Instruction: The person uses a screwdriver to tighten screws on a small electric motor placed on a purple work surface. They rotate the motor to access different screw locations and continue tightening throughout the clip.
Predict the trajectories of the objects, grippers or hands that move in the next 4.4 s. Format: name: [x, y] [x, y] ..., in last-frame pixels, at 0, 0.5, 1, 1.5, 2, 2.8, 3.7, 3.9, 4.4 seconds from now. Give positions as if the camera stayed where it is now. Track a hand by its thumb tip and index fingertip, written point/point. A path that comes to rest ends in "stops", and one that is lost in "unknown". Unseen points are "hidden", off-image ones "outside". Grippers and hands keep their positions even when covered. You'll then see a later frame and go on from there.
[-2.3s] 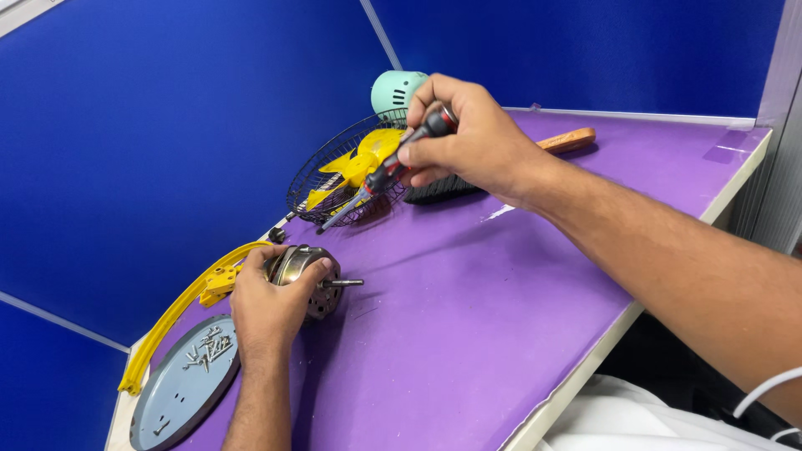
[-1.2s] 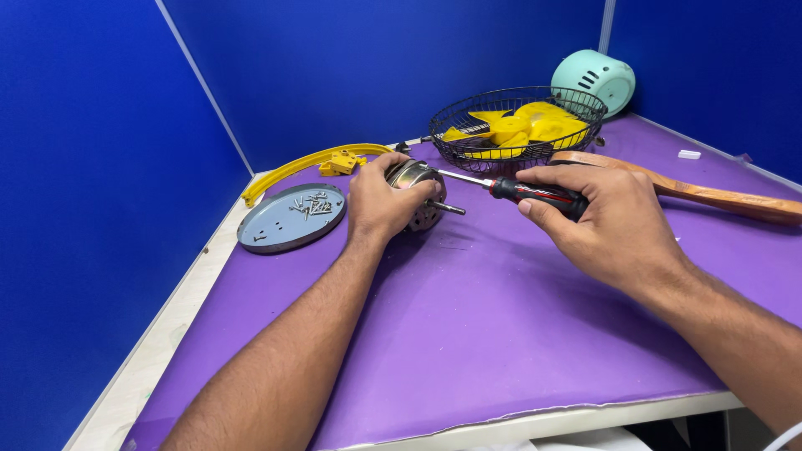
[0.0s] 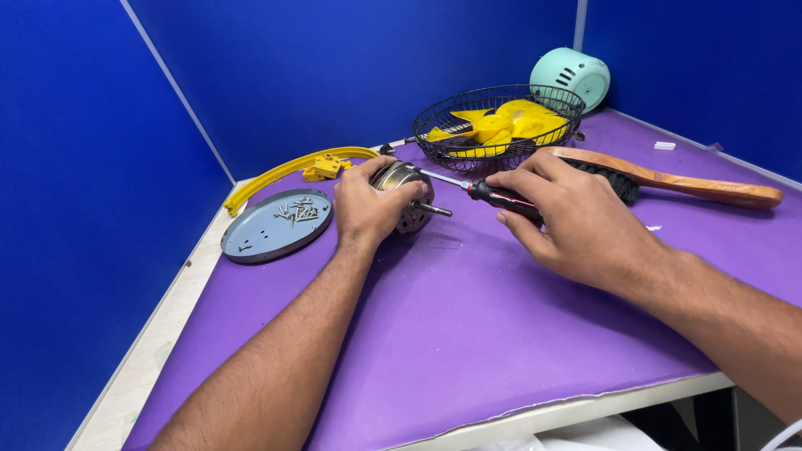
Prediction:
right hand: [502, 219]/[495, 184] [508, 206]/[501, 197] [508, 225]/[502, 186] [521, 186]/[512, 187] [499, 230]/[497, 197] [513, 183]/[512, 199] [507, 201]/[498, 194] [523, 190]/[504, 196] [525, 213]/[500, 183]

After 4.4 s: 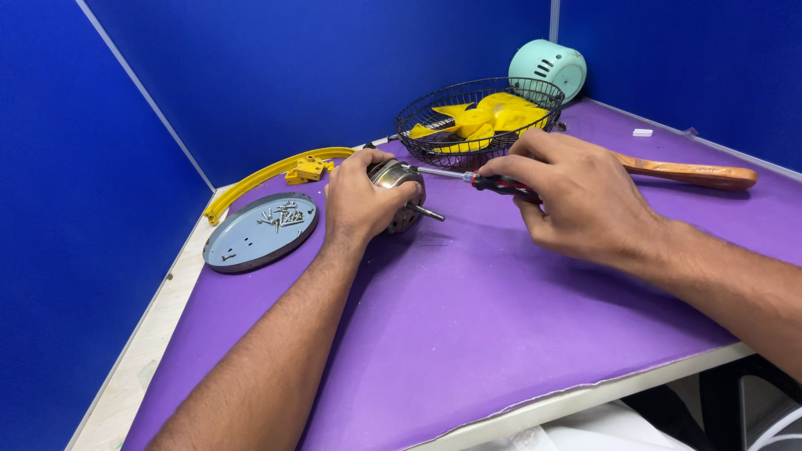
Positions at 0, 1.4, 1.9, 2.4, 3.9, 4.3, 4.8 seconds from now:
small metal electric motor: [395, 195] [405, 187] [412, 183] [411, 186] [409, 193] [390, 195] [405, 183]
black and red screwdriver: [486, 182] [498, 172] [499, 176] [496, 182] [506, 200] [509, 178] [496, 182]
left hand: [414, 189]/[389, 164] [423, 182]/[399, 158] [431, 173]/[401, 146] [431, 175]/[396, 147] [429, 188]/[403, 156] [413, 190]/[392, 164] [425, 178]/[400, 149]
right hand: [518, 201]/[492, 172] [525, 191]/[505, 160] [511, 203]/[496, 187] [514, 201]/[502, 184] [514, 190]/[498, 209] [530, 204]/[516, 164] [512, 205]/[501, 179]

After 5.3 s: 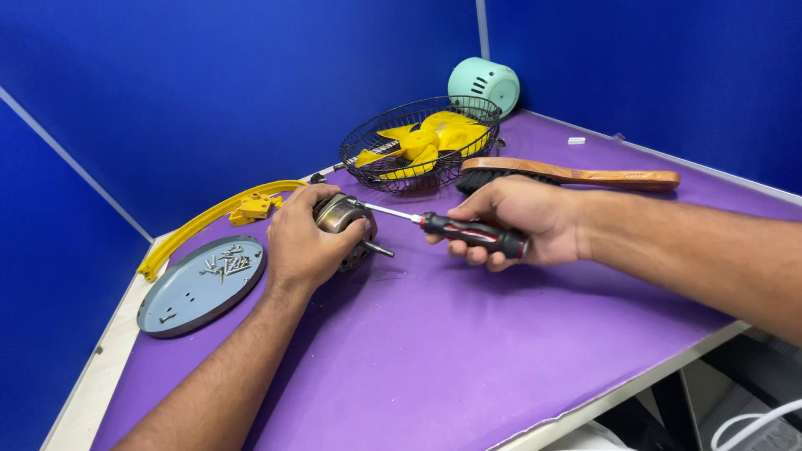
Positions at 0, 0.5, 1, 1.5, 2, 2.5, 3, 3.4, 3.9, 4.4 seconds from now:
black and red screwdriver: [441, 225] [450, 213] [440, 214] [446, 199] [451, 197] [461, 207] [452, 224] [443, 231] [434, 248] [433, 253]
left hand: [362, 223]/[336, 197] [357, 227]/[325, 191] [358, 231]/[321, 195] [359, 232]/[328, 201] [359, 235]/[331, 197] [360, 251]/[337, 196] [355, 262]/[343, 200] [358, 249]/[335, 202] stops
right hand: [452, 213]/[435, 237] [458, 219]/[456, 207] [450, 223]/[444, 216] [454, 210]/[449, 194] [463, 213]/[453, 195] [474, 228]/[473, 198] [466, 231]/[457, 212] [464, 246]/[448, 228] [445, 264]/[437, 251] [442, 280]/[433, 253]

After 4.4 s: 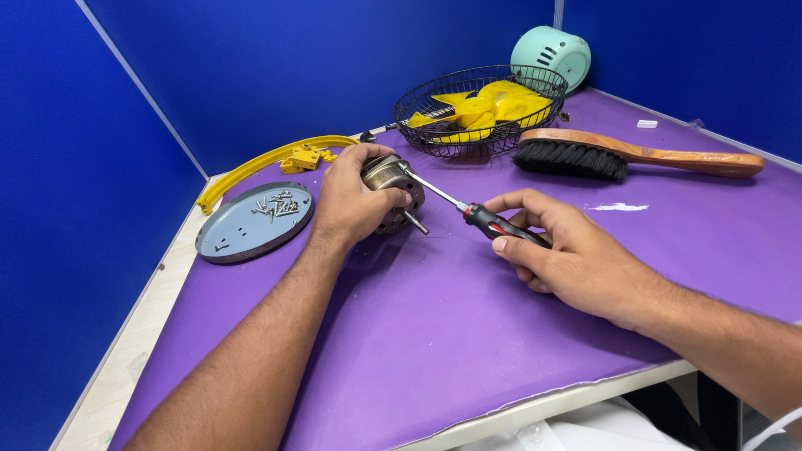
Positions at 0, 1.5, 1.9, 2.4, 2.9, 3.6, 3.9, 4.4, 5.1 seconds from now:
small metal electric motor: [392, 192] [390, 191] [402, 184] stops
black and red screwdriver: [481, 218] [479, 206] [494, 202] [497, 201] [495, 193] [487, 196] [490, 194] [481, 205] [481, 194]
left hand: [402, 202]/[387, 157] [418, 187]/[384, 153] [428, 186]/[397, 149] [427, 187]/[404, 153] [424, 185]/[399, 150] [422, 179]/[397, 147] [422, 178]/[394, 147] [424, 176]/[402, 150] [422, 173]/[403, 150]
right hand: [488, 245]/[480, 218] [495, 220]/[480, 205] [515, 206]/[501, 216] [511, 247]/[497, 198] [511, 204]/[490, 188] [511, 245]/[499, 195] [512, 206]/[492, 214] [493, 246]/[496, 209] [492, 212]/[475, 193]

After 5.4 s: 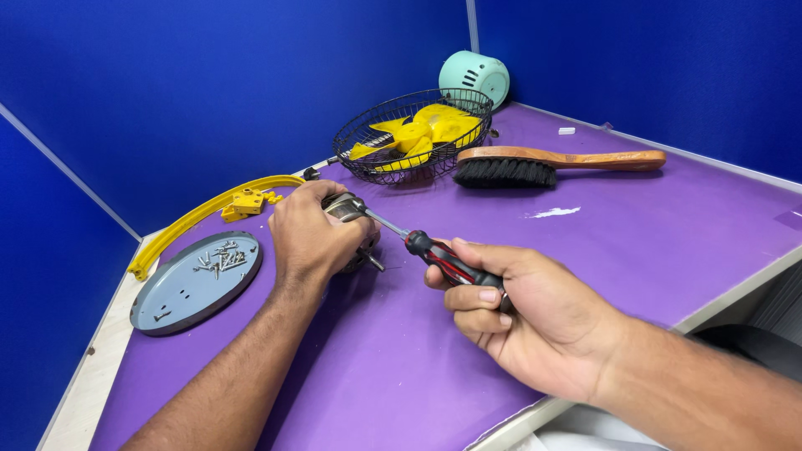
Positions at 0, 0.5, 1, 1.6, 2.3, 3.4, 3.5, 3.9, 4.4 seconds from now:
small metal electric motor: [348, 227] [348, 223] [346, 226] [322, 240] [328, 247] [310, 255] stops
black and red screwdriver: [425, 247] [430, 242] [428, 246] [453, 224] [421, 207] [394, 171] [390, 167] [355, 174] [395, 243]
left hand: [364, 221]/[346, 201] [373, 224]/[337, 188] [370, 227]/[335, 188] [319, 193]/[328, 192] [283, 218]/[283, 230] [303, 276]/[266, 252] [305, 282]/[263, 248] [308, 281]/[261, 247] [309, 277]/[268, 248]
right hand: [457, 245]/[434, 266] [460, 291]/[448, 241] [457, 239]/[433, 271] [487, 244]/[465, 214] [442, 220]/[435, 196] [415, 177]/[412, 158] [411, 174]/[407, 151] [390, 176]/[379, 148] [425, 261]/[406, 228]

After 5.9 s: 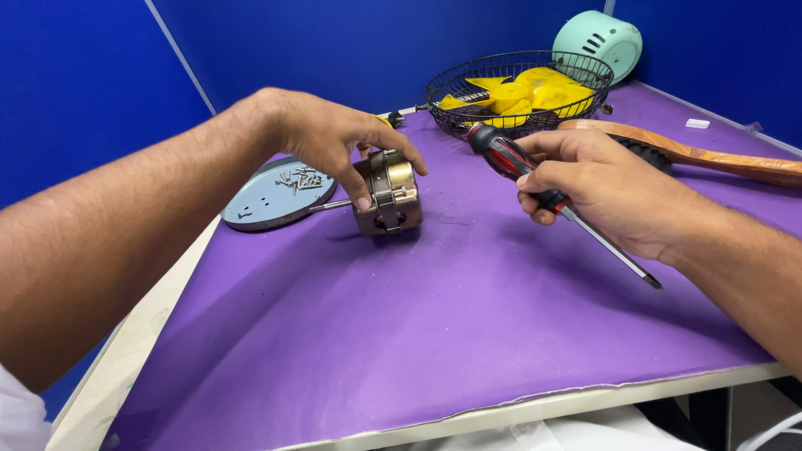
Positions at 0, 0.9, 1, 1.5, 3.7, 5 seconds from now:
small metal electric motor: [387, 194] [377, 142] [376, 143] [380, 143] [391, 144] [389, 147]
black and red screwdriver: [551, 198] [489, 138] [485, 129] [488, 104] [453, 21] [460, 36]
left hand: [365, 216]/[427, 170] [399, 163]/[363, 124] [398, 161]/[361, 125] [401, 160]/[369, 123] [402, 173]/[381, 133] [398, 179]/[384, 141]
right hand: [519, 180]/[497, 180] [463, 155]/[446, 99] [461, 147]/[446, 89] [471, 121]/[432, 65] outside outside/[477, 46]

